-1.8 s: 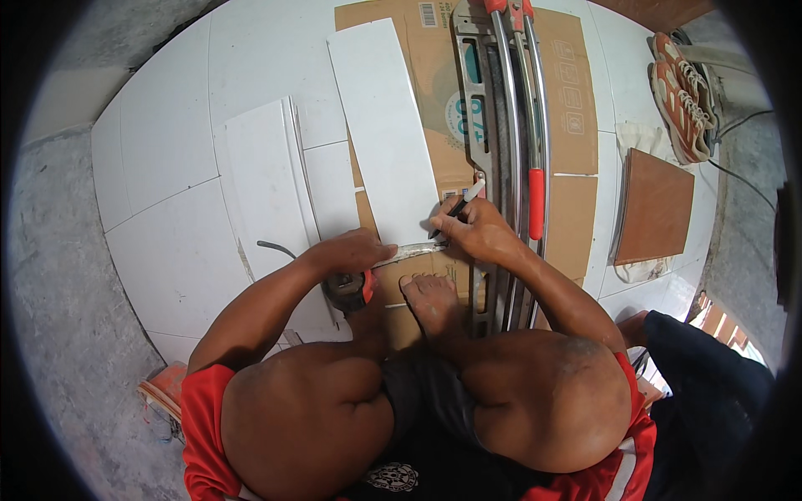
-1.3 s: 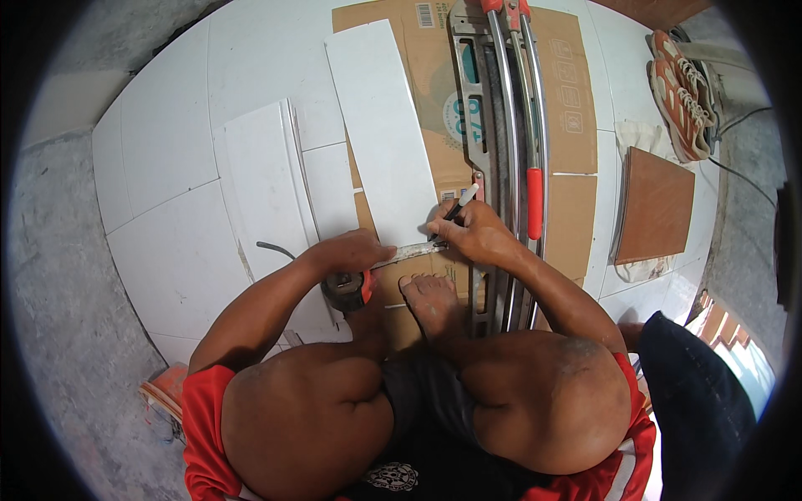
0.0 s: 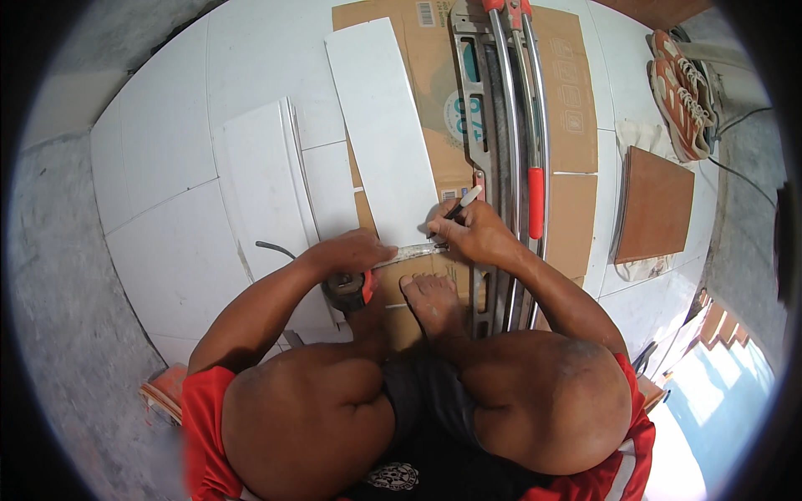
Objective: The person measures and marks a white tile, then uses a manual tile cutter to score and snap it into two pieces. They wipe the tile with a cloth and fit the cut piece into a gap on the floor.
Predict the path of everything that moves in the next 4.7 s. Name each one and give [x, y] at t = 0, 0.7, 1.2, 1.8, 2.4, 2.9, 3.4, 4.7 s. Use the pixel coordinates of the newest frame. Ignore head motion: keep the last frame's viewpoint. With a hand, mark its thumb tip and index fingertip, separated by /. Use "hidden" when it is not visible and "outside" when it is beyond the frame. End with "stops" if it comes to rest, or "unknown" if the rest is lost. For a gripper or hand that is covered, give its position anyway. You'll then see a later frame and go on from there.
white rectangular tile: [383, 129] [383, 129] [383, 129] [383, 129] [388, 125] [385, 122] [354, 131] outside
black and orange tape measure: [350, 289] [349, 294] [353, 288] [357, 270] [355, 260] stops
black marker with white cap: [456, 210] [471, 190] [532, 159] [503, 173] [532, 174] [579, 161] [526, 225] [427, 245]
left hand: [397, 251]/[373, 274] [402, 258]/[379, 276] [411, 252]/[398, 249] [382, 240]/[373, 221] [404, 179]/[439, 164] [420, 174]/[417, 172] [361, 176]/[356, 177] outside
right hand: [436, 227]/[438, 230] [466, 194]/[459, 206] [540, 156]/[520, 165] [471, 178]/[458, 183] [487, 192]/[472, 189] [546, 166]/[530, 162] [490, 216]/[473, 223] [514, 183]/[512, 165]

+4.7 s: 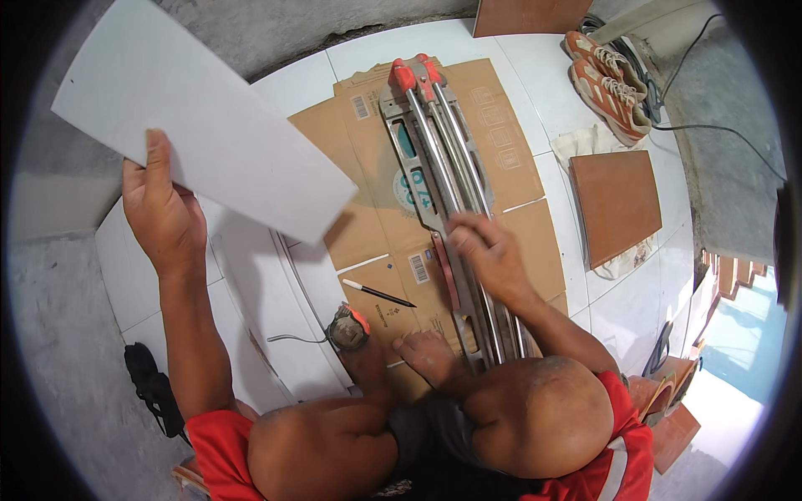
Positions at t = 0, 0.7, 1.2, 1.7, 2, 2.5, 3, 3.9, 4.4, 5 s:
white rectangular tile: [207, 123] [394, 216] [420, 226] [428, 220] [426, 216] [426, 219] [438, 226] [388, 198] [341, 186] [327, 193]
manual tile cutter with red handle: [451, 225] [451, 225] [472, 226] [484, 230] [483, 226] [482, 220] [481, 222] [472, 204] [472, 204] [463, 211]
left hand: [150, 131]/[162, 122] [359, 171]/[364, 178] [396, 180]/[400, 187] [402, 178]/[405, 184] [401, 180]/[406, 183] [400, 186]/[402, 192] [414, 183]/[416, 193] [369, 203]/[361, 188] [180, 154]/[141, 134] [292, 182]/[306, 181]
right hand: [458, 233]/[457, 218] [476, 240]/[494, 201] [487, 236]/[494, 213] [505, 210]/[494, 182] [513, 211]/[494, 187] [540, 191]/[499, 170] [542, 186]/[500, 167] [684, 293]/[540, 139] [438, 256]/[424, 233] [479, 244]/[487, 217]

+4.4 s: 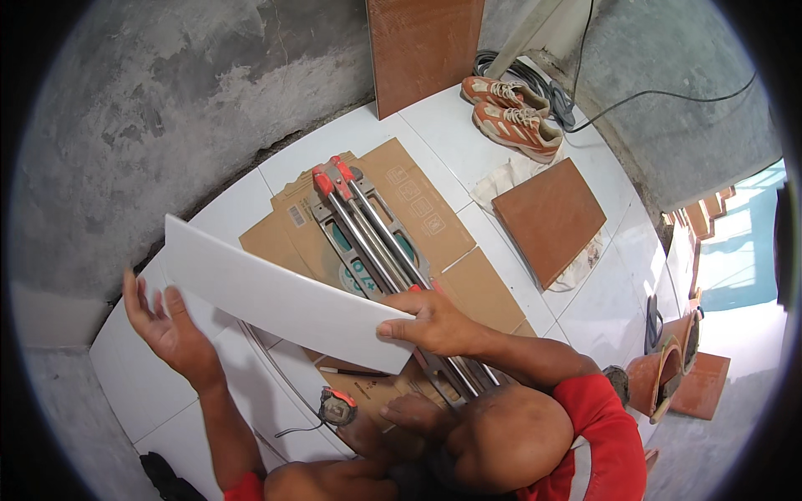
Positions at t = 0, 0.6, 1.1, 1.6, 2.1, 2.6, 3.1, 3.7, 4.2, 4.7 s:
white rectangular tile: [286, 301] [287, 300] [356, 310] [385, 296] [387, 297] [387, 289] [381, 293] stops
manual tile cutter with red handle: [396, 276] [405, 285] [411, 292] [403, 297] [408, 300] [392, 304] [421, 277] [415, 258] [409, 266] [406, 280]
left hand: [168, 288]/[134, 273] [258, 295]/[270, 291] [335, 299]/[342, 300] [359, 287]/[357, 292] [384, 311]/[377, 298] [391, 308]/[367, 286] [239, 404]/[230, 395] [319, 471]/[301, 470] [283, 440]/[281, 435] [262, 440]/[268, 434]
right hand: [379, 331]/[368, 315] [425, 309]/[427, 284] [436, 303]/[423, 280] [438, 265]/[425, 269] [442, 267]/[439, 273] [442, 270]/[418, 258] [448, 283]/[465, 293] [427, 269]/[440, 271] [426, 273]/[433, 278] [476, 301]/[471, 304]

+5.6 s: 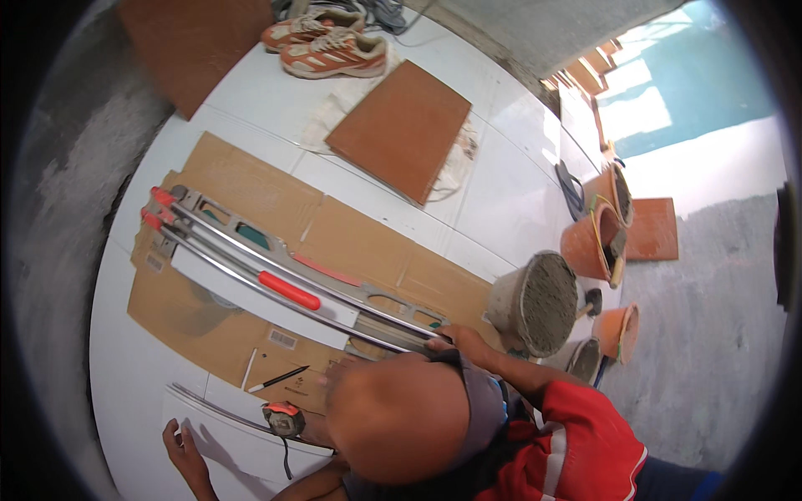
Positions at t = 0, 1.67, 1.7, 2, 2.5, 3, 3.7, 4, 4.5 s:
manual tile cutter with red handle: [301, 286] [287, 286] [285, 284] [269, 270] [241, 253] [223, 240] [222, 241] [212, 287] [212, 287]
left hand: [182, 430]/[172, 420] [244, 259]/[255, 263] [243, 257]/[254, 261] [225, 243]/[234, 247] [186, 215]/[197, 225] [171, 204]/[181, 213] [166, 266]/[157, 260] [201, 456]/[189, 451] [412, 491]/[413, 492]
right hand: [432, 344]/[436, 340] [406, 322]/[423, 335] [406, 322]/[423, 335] [389, 307]/[407, 319] [347, 281]/[368, 296] [324, 268]/[345, 283] [323, 260]/[338, 272] [339, 194]/[341, 199] [161, 372]/[171, 363]

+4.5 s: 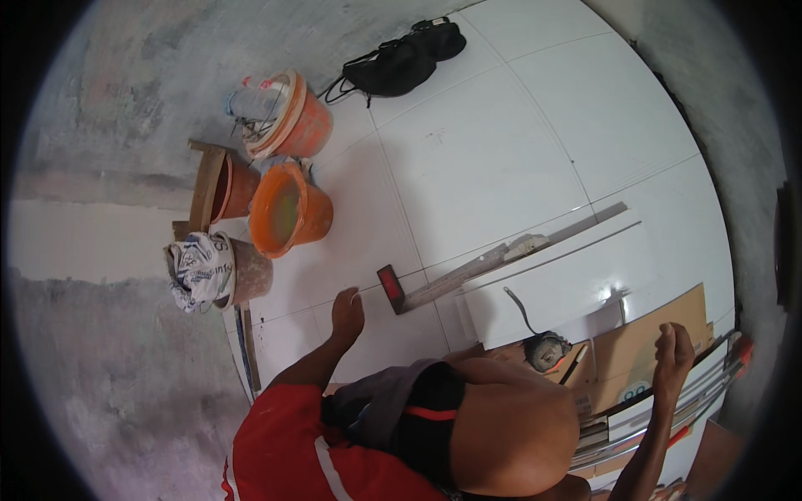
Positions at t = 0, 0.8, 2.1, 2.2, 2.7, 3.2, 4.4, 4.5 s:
light blue and white cloth: [291, 164] [291, 164] [291, 164] [291, 164] [254, 195] [256, 204] [282, 292] [284, 289]
left hand: [361, 297]/[356, 290] [384, 346]/[353, 308] [306, 259]/[292, 250] [295, 239]/[283, 230] [286, 217]/[279, 207] [293, 221]/[287, 212] [336, 333]/[324, 323] [335, 332]/[326, 308]
right hand: [669, 327]/[661, 332] [601, 306]/[599, 317] [631, 353]/[627, 360] [622, 363]/[619, 369] [604, 409]/[608, 408] [603, 418]/[608, 415] [536, 437]/[553, 423] [536, 441]/[555, 425]

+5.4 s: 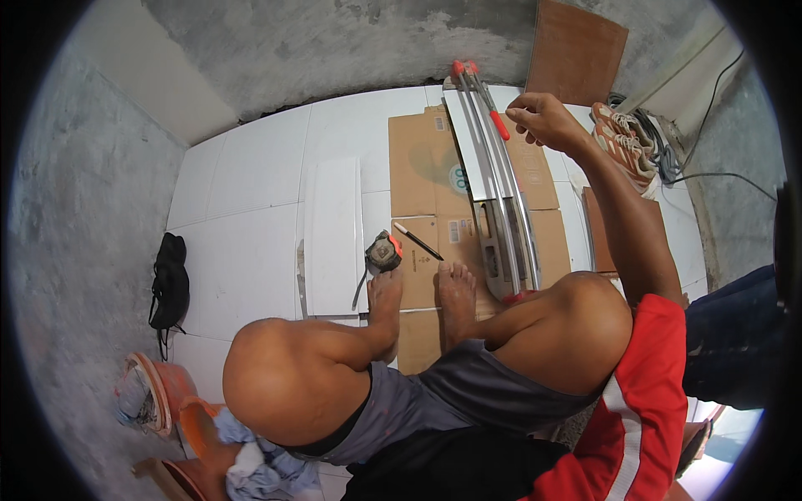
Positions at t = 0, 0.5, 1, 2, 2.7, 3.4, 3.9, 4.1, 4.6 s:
light blue and white cloth: [266, 461] [136, 223] [365, 89] [387, 166] [385, 172] [401, 198] [399, 182] [390, 188] [265, 89]
left hand: [261, 417]/[253, 404] [241, 202]/[249, 183] [349, 25]/[351, 17] [324, 102]/[322, 99] [375, 126]/[351, 129] [383, 171]/[389, 167] [401, 195]/[421, 151] [392, 186]/[403, 172] [239, 92]/[228, 83]
right hand: [509, 112]/[511, 118] [520, 114]/[521, 120] [490, 117]/[495, 91] [441, 231]/[444, 228] [428, 259]/[426, 252] [523, 189]/[525, 202] [538, 213]/[537, 227] [542, 207]/[540, 218] [571, 164]/[571, 172]

